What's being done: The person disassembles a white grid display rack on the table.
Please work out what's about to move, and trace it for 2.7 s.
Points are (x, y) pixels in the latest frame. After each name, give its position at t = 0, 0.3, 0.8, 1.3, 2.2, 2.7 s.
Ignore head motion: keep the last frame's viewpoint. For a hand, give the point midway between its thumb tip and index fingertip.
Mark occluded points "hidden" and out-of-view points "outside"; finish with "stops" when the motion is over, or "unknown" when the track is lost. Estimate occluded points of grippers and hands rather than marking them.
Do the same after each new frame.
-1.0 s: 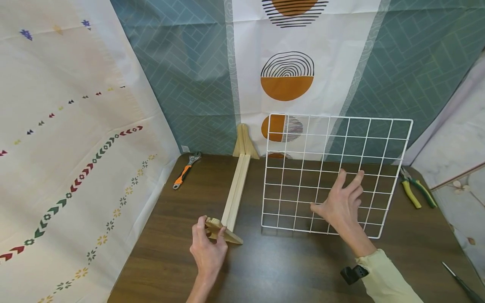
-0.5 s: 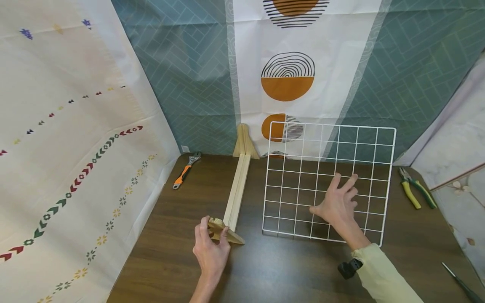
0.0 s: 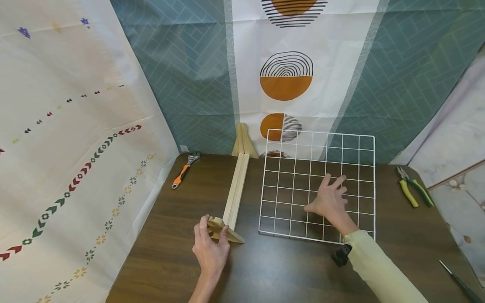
white wire grid panel: (318, 185) (316, 188) (310, 191) (308, 194) (304, 198) (304, 199)
right hand: (315, 190) (313, 192) (308, 196) (305, 196) (302, 200) (301, 201)

